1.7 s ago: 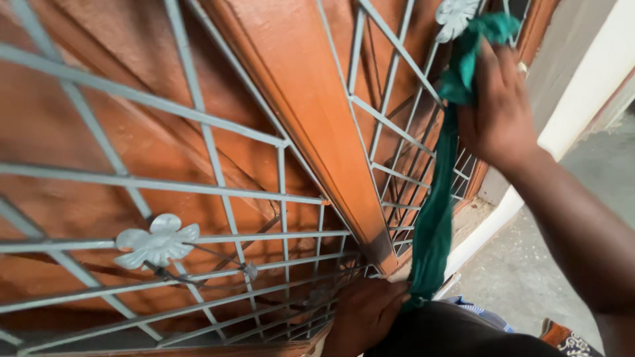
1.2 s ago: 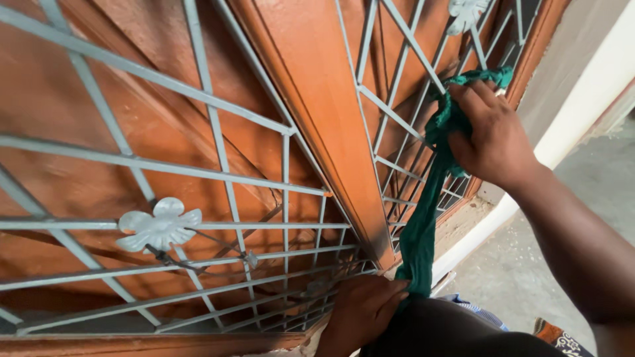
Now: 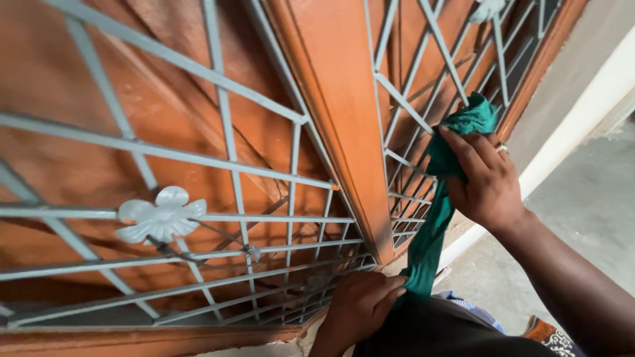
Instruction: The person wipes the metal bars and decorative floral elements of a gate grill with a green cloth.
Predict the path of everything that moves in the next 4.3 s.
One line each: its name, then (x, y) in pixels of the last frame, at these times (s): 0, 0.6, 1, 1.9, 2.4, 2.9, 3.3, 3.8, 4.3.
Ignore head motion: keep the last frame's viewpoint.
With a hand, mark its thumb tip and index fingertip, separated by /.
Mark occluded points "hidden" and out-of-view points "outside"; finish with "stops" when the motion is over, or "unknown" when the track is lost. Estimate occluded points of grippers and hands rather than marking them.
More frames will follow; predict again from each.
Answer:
green cloth: (443, 183) (435, 196) (454, 198) (419, 169) (419, 172) (425, 158) (429, 165) (421, 178) (423, 189)
left hand: (399, 291)/(402, 281) (412, 296)/(413, 285) (396, 289)/(395, 278) (370, 281)/(368, 270) (376, 283)/(373, 272) (380, 280)/(379, 271) (386, 276)/(385, 266) (393, 264)/(392, 252) (417, 251)/(416, 241)
right hand: (460, 166)/(447, 122) (432, 159)/(439, 104) (483, 176)/(466, 144) (441, 134)/(453, 90) (444, 148)/(454, 108) (462, 134)/(469, 108) (453, 151)/(456, 126) (444, 164)/(442, 140) (434, 194)/(439, 178)

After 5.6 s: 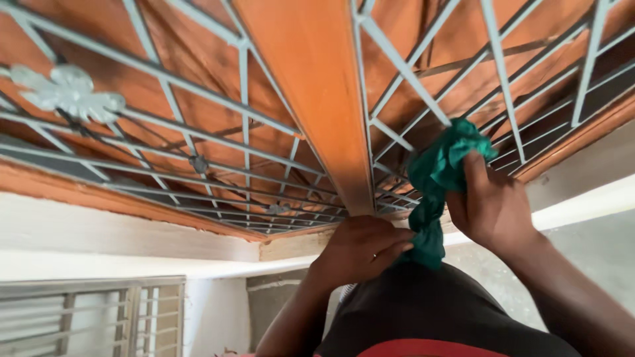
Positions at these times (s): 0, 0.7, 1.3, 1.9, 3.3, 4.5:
green cloth: (435, 177) (435, 181) (429, 186) (427, 205) (410, 188) (427, 183)
left hand: (408, 248)/(411, 236) (401, 244)/(404, 233) (398, 240)/(402, 231) (397, 239)/(401, 229) (345, 245)/(349, 235) (351, 250)/(355, 241)
right hand: (455, 181)/(466, 151) (456, 180)/(457, 160) (451, 196)/(458, 170) (446, 202)/(453, 198) (446, 162)/(454, 158) (459, 171)/(464, 166)

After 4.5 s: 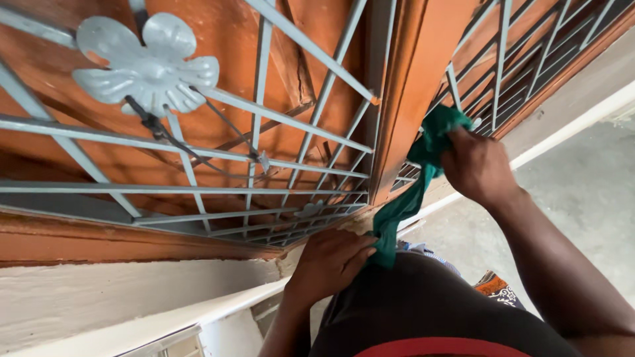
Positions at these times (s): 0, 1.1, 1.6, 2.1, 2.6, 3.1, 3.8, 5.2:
green cloth: (425, 169) (394, 204) (416, 186) (434, 184) (414, 194) (415, 190) (415, 192) (431, 176)
right hand: (446, 151)/(450, 145) (419, 175)/(415, 171) (445, 174)/(445, 167) (450, 167)/(453, 155) (427, 173)/(434, 150) (427, 151)/(437, 134) (427, 163)/(437, 142) (451, 157)/(461, 138)

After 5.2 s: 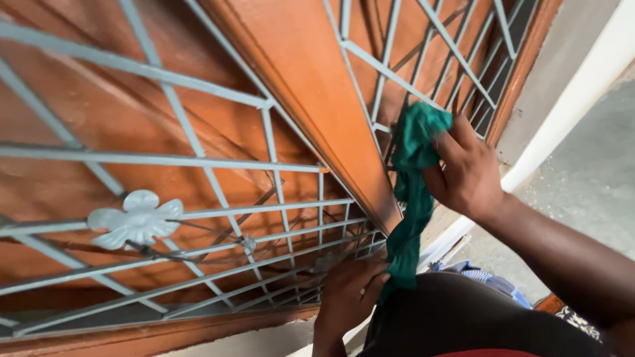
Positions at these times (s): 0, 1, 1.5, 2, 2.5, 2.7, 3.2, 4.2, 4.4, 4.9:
green cloth: (417, 183) (425, 184) (427, 183) (434, 185) (408, 183) (418, 177) (456, 148) (449, 132) (441, 139) (495, 95)
left hand: (386, 275)/(386, 266) (387, 282)/(386, 273) (386, 286)/(386, 277) (387, 282)/(386, 273) (391, 275)/(388, 264) (392, 274)/(389, 263) (389, 254)/(387, 242) (407, 190)/(398, 181) (406, 180)/(391, 167) (409, 173)/(394, 161)
right hand: (428, 161)/(429, 143) (423, 135)/(420, 104) (436, 137)/(421, 103) (460, 147)/(442, 106) (422, 174)/(418, 117) (435, 157)/(425, 105) (495, 131)/(487, 91) (472, 106)/(440, 66) (476, 133)/(439, 90) (528, 85)/(512, 68)

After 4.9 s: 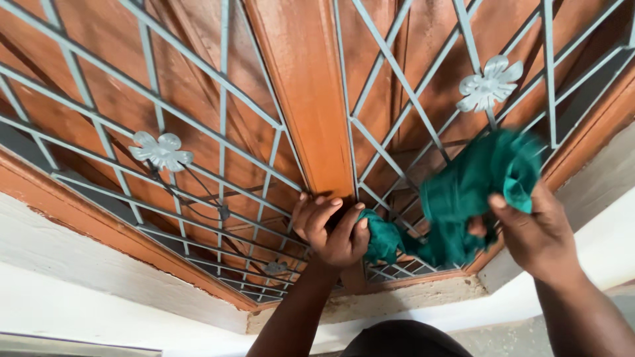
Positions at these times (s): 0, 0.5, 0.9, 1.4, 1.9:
green cloth: (458, 198) (440, 188) (431, 191) (432, 193) (445, 205)
right hand: (491, 206)/(487, 188) (449, 175)/(455, 119) (450, 178)/(441, 137) (452, 174)/(454, 116) (477, 193)/(468, 135)

